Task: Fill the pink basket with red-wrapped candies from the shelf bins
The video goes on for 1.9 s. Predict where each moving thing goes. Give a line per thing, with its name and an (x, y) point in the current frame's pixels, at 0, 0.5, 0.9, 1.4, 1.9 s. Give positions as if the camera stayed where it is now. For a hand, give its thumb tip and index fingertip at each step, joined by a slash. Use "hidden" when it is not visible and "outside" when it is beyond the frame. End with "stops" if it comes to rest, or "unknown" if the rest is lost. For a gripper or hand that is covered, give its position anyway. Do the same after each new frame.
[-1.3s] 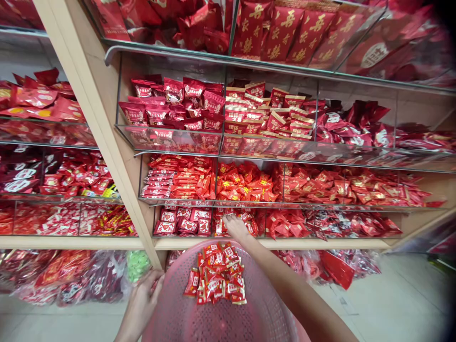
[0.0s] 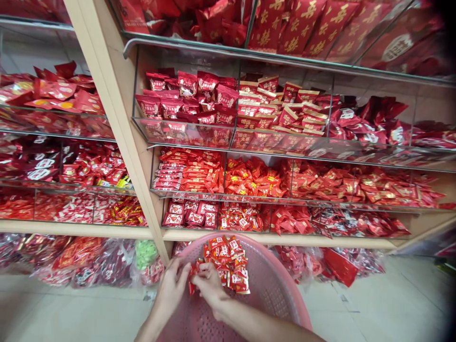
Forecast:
red and white candy packet: (194, 278) (198, 276) (204, 272) (208, 284) (207, 294)
left hand: (188, 266)/(189, 263) (196, 264)/(189, 270) (200, 261)/(198, 265) (207, 263)/(207, 269) (204, 272)/(205, 275)
right hand: (193, 280)/(199, 270) (195, 280)/(197, 280) (208, 280)/(206, 288) (213, 289)/(211, 297) (210, 296)/(210, 306)

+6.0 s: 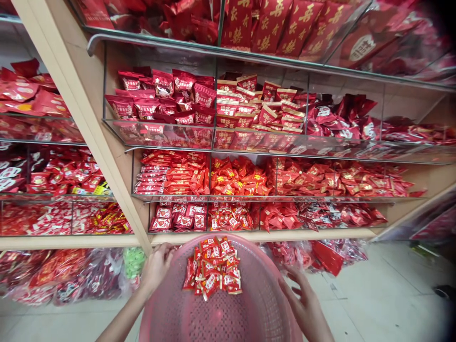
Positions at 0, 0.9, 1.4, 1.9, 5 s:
pink plastic basket: (221, 302) (230, 303) (232, 302) (231, 304) (228, 300)
left hand: (174, 252)/(174, 249) (159, 319)/(159, 318) unknown
right hand: (280, 280)/(281, 266) (264, 258)/(258, 247) (246, 243)/(247, 237) (240, 242)/(245, 236) unknown

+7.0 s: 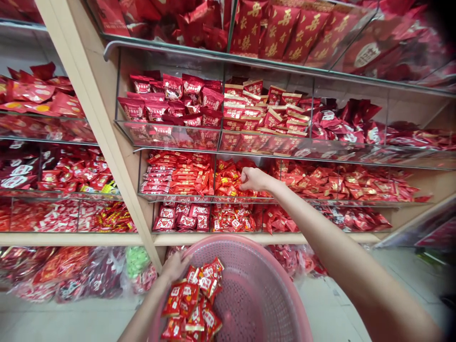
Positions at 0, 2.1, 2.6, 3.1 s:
small red and yellow candy: (240, 181) hidden hidden (229, 279)

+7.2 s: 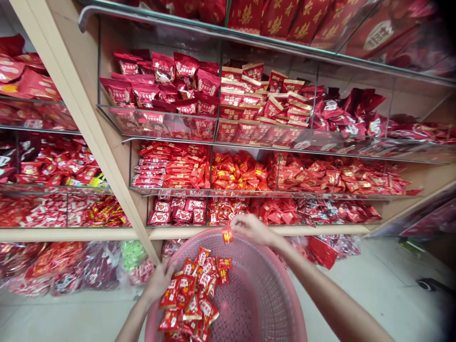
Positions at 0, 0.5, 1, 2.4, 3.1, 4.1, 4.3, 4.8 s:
pink plastic basket: (225, 296) (224, 295) (223, 295) (225, 288) (222, 297) (229, 286) (229, 281) (232, 280)
small red and yellow candy: (227, 236) (231, 268) (229, 268) (229, 268) (229, 268) hidden hidden hidden
small red and yellow candy: hidden hidden hidden (222, 171) (234, 192) (217, 256) (227, 260) (227, 260)
left hand: (176, 262)/(177, 259) (176, 262)/(177, 260) (176, 262)/(177, 260) (165, 273)/(166, 269) (170, 263)/(170, 260) (190, 242)/(185, 242) (187, 244)/(181, 244) (182, 250)/(177, 250)
right hand: (234, 230)/(233, 233) (235, 266)/(236, 268) unknown

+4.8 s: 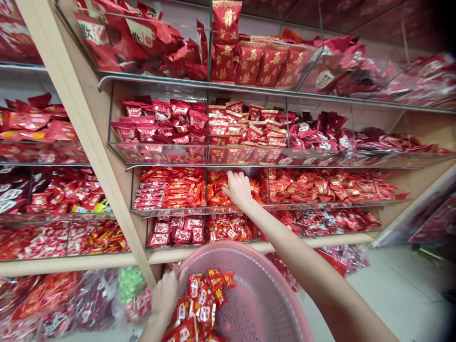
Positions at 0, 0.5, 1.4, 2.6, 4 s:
pink plastic basket: (235, 304) (231, 319) (227, 314) (228, 305) (229, 325)
small red and yellow candy: hidden (232, 201) (217, 278) stops
left hand: (183, 273)/(178, 274) (185, 271)/(179, 272) (185, 271)/(179, 271) (200, 255)/(191, 260) (199, 259)/(189, 262)
right hand: (225, 186)/(228, 177) (228, 204)/(229, 192) (262, 279)/(264, 265) (278, 298)/(281, 294) (239, 215)/(238, 217)

